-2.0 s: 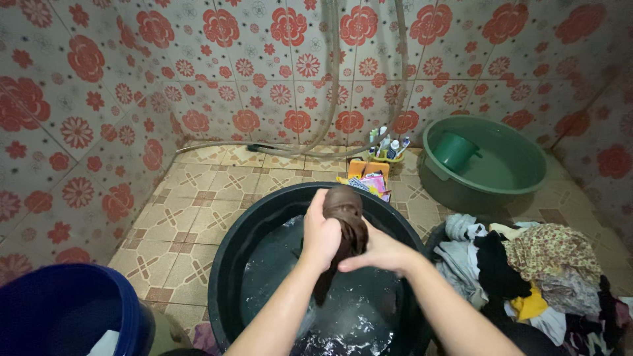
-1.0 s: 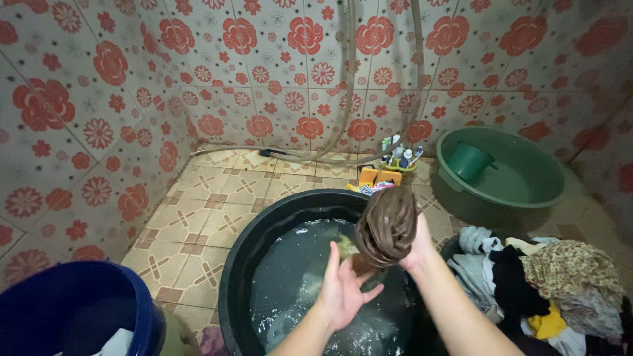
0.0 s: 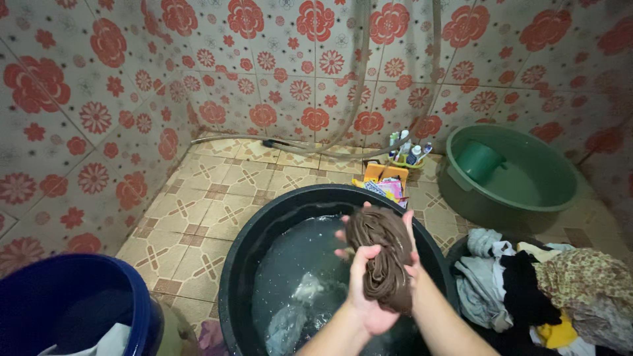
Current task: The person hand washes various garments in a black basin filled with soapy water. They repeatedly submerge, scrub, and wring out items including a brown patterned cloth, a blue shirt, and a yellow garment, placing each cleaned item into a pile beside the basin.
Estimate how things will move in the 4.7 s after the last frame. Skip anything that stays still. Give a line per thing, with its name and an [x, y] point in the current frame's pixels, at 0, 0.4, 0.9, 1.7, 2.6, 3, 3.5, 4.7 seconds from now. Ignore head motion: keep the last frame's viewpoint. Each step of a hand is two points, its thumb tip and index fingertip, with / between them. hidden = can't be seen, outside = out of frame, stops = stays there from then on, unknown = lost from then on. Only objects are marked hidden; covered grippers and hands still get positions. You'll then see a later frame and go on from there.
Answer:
brown garment: [382, 255] [393, 242] [375, 283] [354, 225] [413, 200] [403, 254] [401, 285] outside
left hand: [372, 243]/[407, 251] [387, 214]/[414, 232] [371, 252]/[374, 250] [324, 193]/[319, 185] [463, 265]/[478, 265] [442, 320]/[438, 314] [423, 342]/[430, 342] [524, 317]/[546, 319]
right hand: [413, 232]/[365, 205] [404, 192]/[389, 193] [336, 249]/[329, 242] [351, 293]/[390, 213] [389, 176]/[398, 193] [359, 233]/[380, 248] [388, 253]/[390, 270] [578, 334]/[571, 327]

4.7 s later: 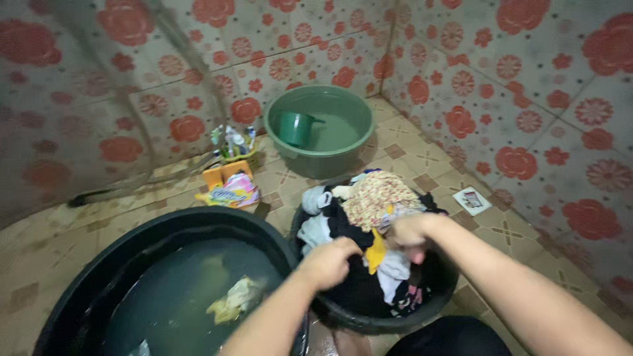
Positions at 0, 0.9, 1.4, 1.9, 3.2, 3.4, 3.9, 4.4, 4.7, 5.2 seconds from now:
purple and light blue clothes: hidden outside outside [111, 310] [78, 344] [112, 337] [98, 355] [76, 341] [65, 332] [89, 306]
left hand: [344, 264]/[360, 255] outside [151, 314]/[162, 314] [62, 309]/[81, 298] [115, 294]/[165, 281] [160, 293]/[184, 283] [155, 315]/[140, 306] [93, 288]/[83, 282] [42, 307]/[66, 295] [120, 283]/[83, 292]
right hand: [391, 249]/[390, 244] [252, 336]/[247, 324] outside/[179, 321] [185, 244]/[169, 254] [109, 278]/[117, 273] [110, 307]/[127, 285] [121, 333]/[120, 323] [137, 299]/[141, 280] outside/[147, 306] [172, 225]/[141, 242]

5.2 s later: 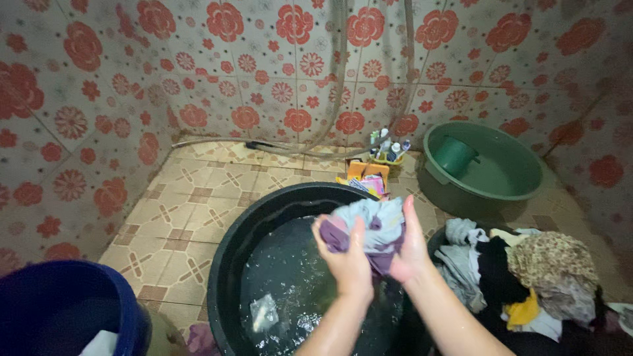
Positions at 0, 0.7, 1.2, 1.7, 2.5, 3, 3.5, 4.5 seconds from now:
purple and light blue clothes: [368, 229] [389, 219] [346, 261] [386, 256] [569, 353] [571, 324] stops
yellow and olive clothes: [319, 279] [319, 279] [319, 279] [319, 279] [319, 279] [319, 279] [351, 317] [366, 317]
left hand: [358, 223]/[325, 217] [432, 287]/[434, 282] [412, 290]/[413, 285] [416, 317]/[425, 319] [534, 355]/[545, 346] [453, 279]/[460, 273] [339, 287]/[327, 263] [378, 281]/[381, 276]
right hand: [411, 198]/[378, 200] [361, 195]/[365, 217] [322, 254]/[334, 252] [356, 240]/[364, 251] [563, 329]/[559, 329] [469, 272]/[474, 265] [358, 283]/[356, 266] [390, 304]/[361, 252]

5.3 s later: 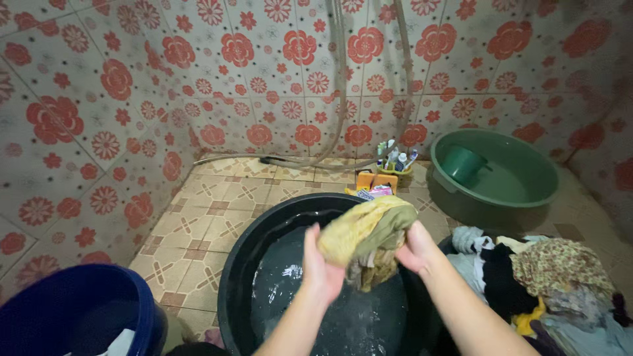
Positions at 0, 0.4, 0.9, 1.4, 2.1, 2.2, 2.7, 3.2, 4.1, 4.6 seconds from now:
yellow and olive clothes: [366, 237] [348, 262] [323, 271] [352, 259] [355, 299] [350, 303] [335, 262] [323, 235] [349, 212] [390, 278]
left hand: [316, 228]/[342, 224] [320, 265]/[339, 272] [303, 250]/[329, 248] [324, 246]/[358, 246] [362, 290]/[360, 288] [355, 296]/[351, 294] [334, 242]/[324, 225] [282, 225]/[304, 213] [345, 213]/[321, 194] [399, 296]/[403, 293]
right hand: [394, 207]/[377, 206] [349, 221]/[333, 230] [337, 271]/[325, 243] [364, 221]/[335, 212] [320, 284]/[326, 274] [313, 291]/[321, 278] [322, 254]/[324, 217] [317, 258]/[339, 218] [375, 190]/[359, 192] [354, 223]/[362, 229]

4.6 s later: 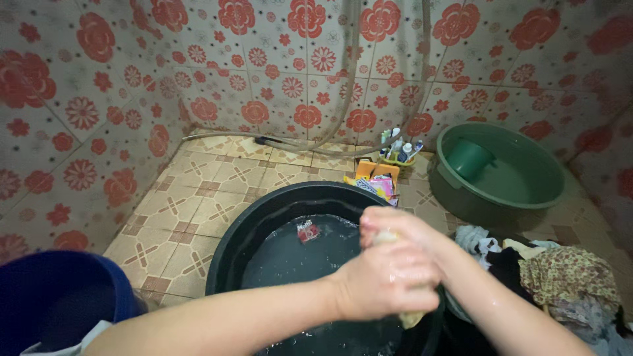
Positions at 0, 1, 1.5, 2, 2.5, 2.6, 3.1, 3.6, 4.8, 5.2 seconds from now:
yellow and olive clothes: [399, 277] [464, 274] [491, 273] [569, 318] [586, 316] stops
small pink cloth: [197, 335] [197, 335] hidden hidden hidden hidden hidden hidden [337, 290] [336, 336]
left hand: [417, 303]/[422, 301] [367, 355]/[367, 352] [480, 308]/[510, 312] [549, 332]/[580, 324] [476, 292]/[503, 272] [429, 277]/[448, 253] [229, 267]/[229, 242] [212, 317]/[208, 303] [332, 298]/[332, 281] [359, 308]/[355, 312]
right hand: [366, 217]/[373, 224] [329, 298]/[335, 298] [489, 242]/[479, 226] [580, 334]/[577, 308] [532, 268]/[530, 258] [479, 262]/[477, 246] [272, 292]/[259, 268] [226, 298]/[214, 279] [357, 276]/[351, 266] [368, 316]/[359, 284]

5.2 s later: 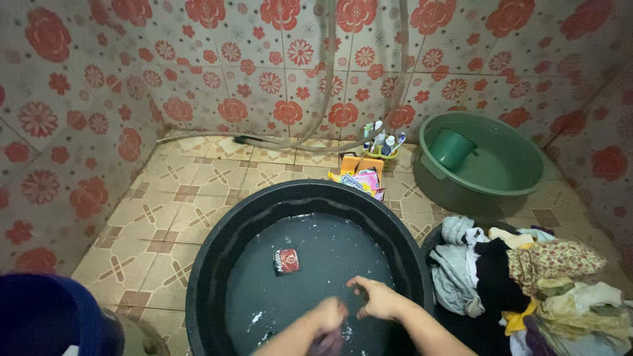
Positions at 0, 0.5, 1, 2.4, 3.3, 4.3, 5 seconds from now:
small pink cloth: [328, 341] [366, 251] [362, 250] hidden [375, 219] hidden [385, 243]
left hand: [350, 310]/[347, 314] [326, 223]/[328, 213] [335, 242]/[369, 258] [335, 223]/[338, 213] [335, 229]/[339, 216] [340, 230]/[346, 219] [351, 244]/[356, 234]
right hand: [360, 320]/[349, 287] [365, 243]/[360, 243] [363, 208]/[360, 218] [356, 201]/[356, 216] [372, 185]/[356, 195] [353, 210]/[350, 231] [384, 249]/[375, 224]

